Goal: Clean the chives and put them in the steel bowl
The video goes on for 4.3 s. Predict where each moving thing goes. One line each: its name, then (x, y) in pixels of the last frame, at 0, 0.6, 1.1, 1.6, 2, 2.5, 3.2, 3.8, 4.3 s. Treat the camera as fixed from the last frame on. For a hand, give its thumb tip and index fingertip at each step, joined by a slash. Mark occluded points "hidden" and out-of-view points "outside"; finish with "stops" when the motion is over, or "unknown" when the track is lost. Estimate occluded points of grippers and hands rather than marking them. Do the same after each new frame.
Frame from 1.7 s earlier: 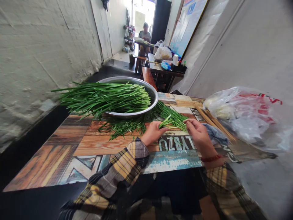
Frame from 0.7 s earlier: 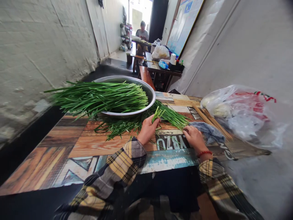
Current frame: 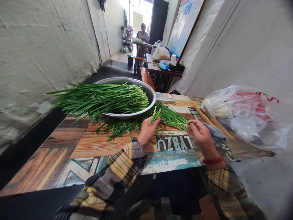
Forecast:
small bunch of chives: (154, 117) (159, 120) (165, 127) (163, 123) (164, 125) (165, 124) (164, 124) stops
left hand: (160, 119)/(162, 121) (164, 122)/(166, 125) (171, 131)/(167, 137) (170, 127)/(166, 134) (170, 129)/(167, 134) (169, 129)/(167, 134) (166, 128)/(162, 132) (168, 128)/(168, 130) (167, 127)/(166, 130)
right hand: (190, 124)/(187, 124) (183, 126)/(178, 127) (177, 123)/(174, 123) (175, 124)/(173, 121) (174, 123)/(173, 123) (169, 128)/(172, 121) (184, 122)/(182, 121) (170, 128)/(170, 128) (187, 120)/(186, 122)

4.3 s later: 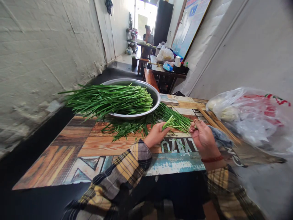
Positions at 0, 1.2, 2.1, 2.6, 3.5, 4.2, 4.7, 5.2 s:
small bunch of chives: (168, 124) (169, 126) (156, 85) (178, 111) (159, 118) (173, 136) (163, 119) (159, 118)
left hand: (171, 128)/(170, 131) (172, 131)/(172, 134) (172, 84)/(174, 85) (178, 111)/(182, 112) (167, 120)/(165, 123) (174, 139)/(174, 141) (168, 122)/(166, 127) (167, 121)/(167, 122)
right hand: (192, 122)/(191, 124) (179, 126)/(180, 125) (155, 138)/(162, 126) (161, 139)/(155, 134) (188, 132)/(186, 132) (180, 138)/(178, 139) (182, 130)/(181, 130) (183, 131)/(181, 132)

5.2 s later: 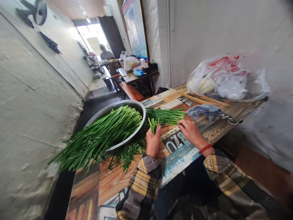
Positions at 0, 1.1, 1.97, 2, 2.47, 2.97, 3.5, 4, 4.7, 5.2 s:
small bunch of chives: (153, 127) (162, 130) (162, 130) (162, 130) (162, 131) (164, 131) (158, 126) (156, 127) (155, 127) (163, 129)
left hand: (161, 126)/(162, 126) (171, 132)/(171, 131) (171, 133)/(171, 132) (171, 133)/(171, 132) (172, 134)/(170, 134) (172, 133)/(173, 131) (164, 129)/(164, 131) unknown
right hand: (179, 126)/(178, 127) (173, 129)/(172, 122) (173, 130)/(172, 119) (174, 129)/(172, 119) (179, 123)/(176, 121) (173, 130)/(173, 130) (183, 131)/(180, 126) (184, 126)/(180, 123) (183, 127)/(182, 127) (180, 127)/(177, 127)

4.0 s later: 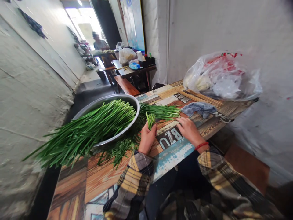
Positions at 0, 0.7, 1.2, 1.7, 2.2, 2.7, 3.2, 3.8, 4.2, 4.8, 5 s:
small bunch of chives: (149, 123) (147, 123) (156, 126) (158, 127) (156, 126) (153, 124) (151, 124) (155, 126) (155, 126) (158, 127) (157, 127)
right hand: (177, 123)/(173, 120) (177, 123)/(175, 124) (174, 123)/(170, 123) (171, 124)/(171, 124) (174, 126)/(173, 123) (180, 119)/(177, 119) (176, 124)/(174, 124) (170, 123)/(168, 118) (176, 120)/(174, 113) (167, 127)/(166, 127) (167, 125)/(166, 125)

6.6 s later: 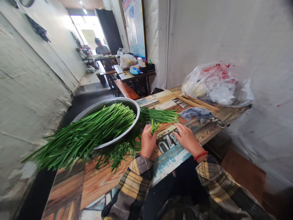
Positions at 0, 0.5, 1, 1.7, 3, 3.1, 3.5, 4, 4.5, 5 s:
small bunch of chives: (153, 128) (152, 128) (147, 137) (182, 101) (185, 105) (182, 107) (186, 108) (187, 108) (186, 108) (183, 109)
left hand: (156, 130)/(159, 133) (155, 130)/(158, 130) (161, 136)/(163, 130) (144, 132)/(146, 126) (178, 122)/(176, 130) (177, 122)/(176, 130) (178, 122)/(177, 128) (180, 123)/(178, 128) (146, 123)/(152, 124) (161, 133)/(166, 128)
right hand: (173, 132)/(171, 125) (164, 135)/(162, 124) (157, 128)/(152, 125) (213, 74)/(208, 81) (207, 82)/(203, 88) (206, 83)/(202, 89) (208, 85)/(203, 90) (208, 86)/(203, 92) (213, 81)/(209, 84) (207, 85)/(204, 88)

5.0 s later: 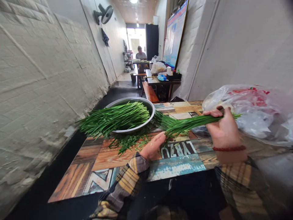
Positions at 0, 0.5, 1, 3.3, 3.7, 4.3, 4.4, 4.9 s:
small bunch of chives: (195, 122) (193, 122) (193, 123) (201, 125) (201, 124) (201, 123) (200, 123) (197, 137)
left hand: (166, 136)/(173, 134) (178, 152)/(177, 146) (165, 143)/(163, 150) (178, 135)/(177, 134) (174, 132)/(174, 137) (150, 134)/(151, 134) (152, 134)/(153, 134) (157, 129)/(159, 126)
right hand: (227, 106)/(221, 108) (221, 109)/(216, 109) (222, 108)/(220, 109) (232, 113)/(231, 114) unknown

